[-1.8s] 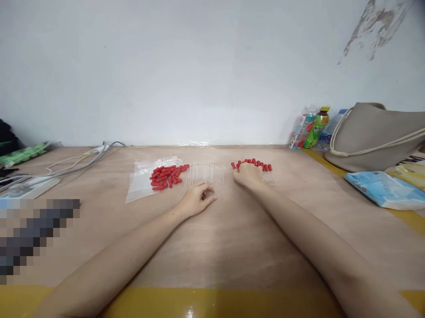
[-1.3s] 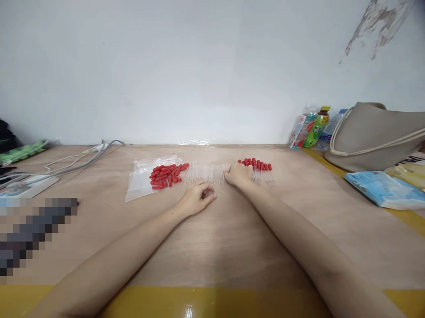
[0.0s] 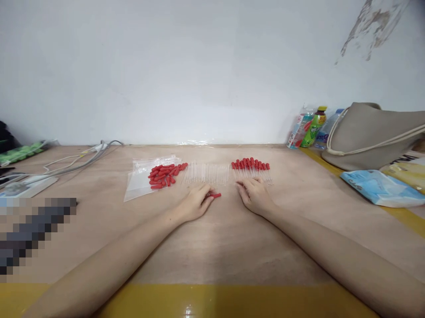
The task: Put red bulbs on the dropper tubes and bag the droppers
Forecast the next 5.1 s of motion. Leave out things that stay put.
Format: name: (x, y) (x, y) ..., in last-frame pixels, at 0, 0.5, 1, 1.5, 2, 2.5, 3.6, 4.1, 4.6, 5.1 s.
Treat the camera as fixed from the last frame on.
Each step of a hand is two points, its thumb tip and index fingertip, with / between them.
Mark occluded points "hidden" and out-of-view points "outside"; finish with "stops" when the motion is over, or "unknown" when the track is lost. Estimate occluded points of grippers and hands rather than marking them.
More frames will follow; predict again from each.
red rubber bulb: (216, 195) (215, 191) (215, 192) (216, 199) (215, 200) (252, 167) hidden hidden hidden hidden
clear dropper tube: (236, 183) (228, 189) (228, 193) (228, 197) (227, 199) (255, 174) hidden hidden hidden hidden
red rubber bulb: (185, 165) (185, 165) (185, 165) (185, 165) (185, 165) (185, 165) (185, 165) (185, 165) (184, 162) (205, 185)
clear dropper tube: hidden hidden hidden hidden hidden hidden (228, 175) (234, 175) (239, 181) (233, 185)
left hand: (214, 197)/(216, 195) (218, 193)/(220, 193) (218, 194)/(220, 194) (221, 202)/(221, 201) (221, 201)/(221, 201) (217, 198)/(217, 196) (217, 198)/(217, 197) (186, 170)/(184, 168) (187, 163)/(186, 164) (205, 185)/(205, 182)
right hand: (240, 186)/(237, 184) (235, 193)/(233, 193) (234, 195)/(231, 197) (233, 198)/(230, 200) (228, 198)/(230, 203) (246, 170)/(250, 178) (231, 171)/(232, 173) (236, 174)/(238, 176) (243, 182)/(239, 177) (239, 188)/(236, 188)

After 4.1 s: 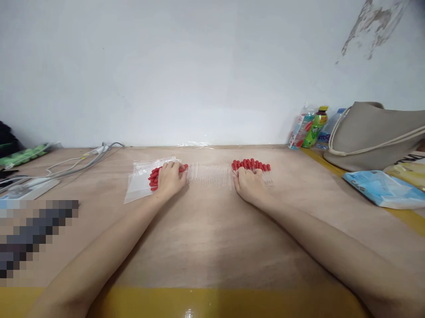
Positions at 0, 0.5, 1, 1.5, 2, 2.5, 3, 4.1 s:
red rubber bulb: (185, 166) (184, 164) (205, 187) (211, 192) (212, 196) (214, 204) (213, 203) (236, 166)
clear dropper tube: (234, 176) (240, 182) (233, 186) (227, 193) (225, 198) (227, 202) (225, 203) (239, 175)
left hand: (186, 171)/(184, 170) (187, 164)/(186, 166) (205, 186)/(205, 183) (214, 195)/(212, 190) (215, 198)/(217, 198) (218, 206)/(220, 205) (218, 205)/(220, 204) (214, 200)/(214, 198)
right hand: (236, 175)/(238, 177) (243, 183)/(239, 179) (239, 189)/(236, 189) (232, 197)/(230, 198) (230, 200)/(229, 202) (231, 201)/(231, 205) (226, 201)/(229, 206) (234, 172)/(237, 176)

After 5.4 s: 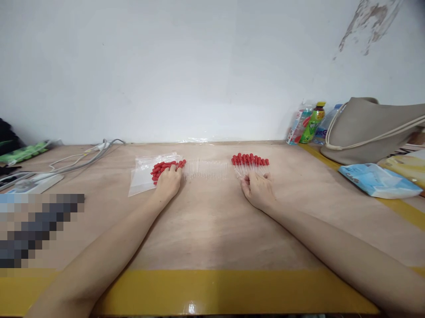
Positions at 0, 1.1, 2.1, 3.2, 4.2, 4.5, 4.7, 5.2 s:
red rubber bulb: (176, 168) (215, 185) (215, 190) (225, 170) (238, 161) (238, 161) (238, 160) hidden
clear dropper tube: (240, 176) (227, 185) (227, 191) (234, 178) (240, 169) (239, 170) (240, 170) hidden
left hand: (175, 174)/(178, 172) (216, 188)/(220, 185) (218, 191)/(219, 192) (214, 191)/(213, 176) (213, 191)/(212, 189) stops
right hand: (243, 179)/(246, 181) (232, 188)/(229, 188) (232, 192)/(229, 193) (235, 180)/(235, 185) (235, 161)/(238, 165) (234, 163)/(239, 168) (239, 163)/(243, 167) (227, 168)/(231, 171)

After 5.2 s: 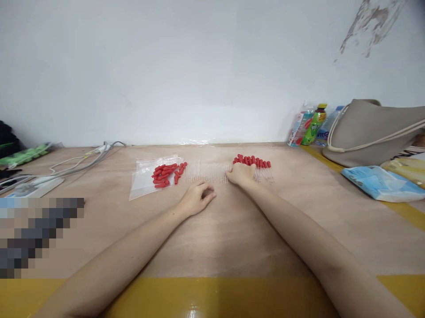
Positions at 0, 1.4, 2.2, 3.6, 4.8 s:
red rubber bulb: hidden (216, 190) (216, 193) (217, 189) (228, 164)
clear dropper tube: (228, 173) (230, 189) (228, 195) (229, 194) (230, 174)
left hand: (214, 193)/(214, 192) (218, 193)/(212, 193) (219, 196)/(222, 195) (214, 196)/(215, 183) (214, 195)/(216, 195)
right hand: (228, 171)/(233, 174) (237, 193)/(234, 192) (234, 198)/(231, 198) (233, 194)/(233, 197) (229, 171)/(232, 174)

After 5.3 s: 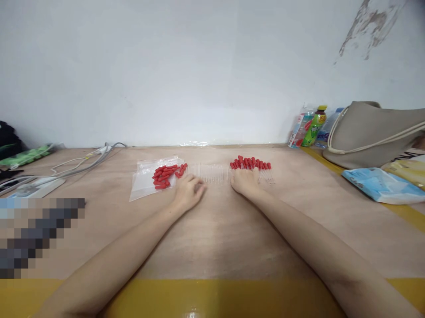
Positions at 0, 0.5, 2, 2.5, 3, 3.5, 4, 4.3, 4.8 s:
red rubber bulb: hidden (177, 175) (214, 192) (217, 202) (215, 197) stops
clear dropper tube: (230, 177) (236, 178) (228, 194) (228, 200) (227, 196) (227, 198) stops
left hand: (203, 185)/(202, 185) (184, 176)/(178, 175) (219, 195)/(221, 194) (220, 202)/(222, 202) (219, 200)/(220, 197) stops
right hand: (236, 178)/(236, 180) (238, 180)/(239, 182) (234, 198)/(231, 198) (234, 199)/(229, 200) (230, 198)/(227, 198) (229, 199)/(224, 200) (227, 198)/(222, 200) (229, 198)/(225, 199) (227, 200)/(227, 200)

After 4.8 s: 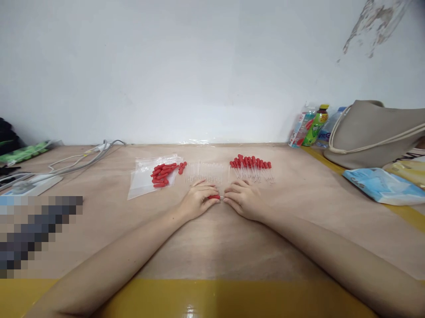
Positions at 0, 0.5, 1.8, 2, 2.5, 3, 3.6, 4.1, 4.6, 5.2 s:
red rubber bulb: (214, 197) (240, 163) hidden hidden hidden hidden hidden hidden hidden hidden
clear dropper tube: (226, 200) (242, 172) hidden hidden hidden hidden hidden hidden hidden hidden
red rubber bulb: hidden hidden hidden hidden hidden (196, 165) (211, 187) (210, 188) (212, 194) (213, 198)
clear dropper tube: hidden hidden (238, 177) (238, 177) (237, 180) (238, 179) (225, 188) (223, 190) (224, 193) (226, 197)
stack of clear zip bags: (153, 176) (153, 176) (154, 176) (159, 176) (172, 175) stops
pile of red rubber bulbs: (167, 174) (167, 174) (168, 173) (173, 172) (188, 173) stops
left hand: (219, 200)/(220, 195) (214, 200)/(218, 192) (170, 165)/(166, 161) (175, 168)/(173, 164) (191, 167)/(186, 164) (203, 168)/(196, 170) (212, 190)/(216, 187) (213, 191)/(216, 190) (216, 197)/(217, 197) (219, 201)/(219, 199)
right hand: (226, 199)/(226, 199) (237, 164)/(240, 169) (241, 182)/(243, 184) (240, 183)/(242, 185) (241, 183)/(243, 185) (240, 183)/(242, 185) (232, 191)/(228, 190) (230, 193)/(226, 194) (229, 193)/(224, 194) (229, 196)/(230, 201)

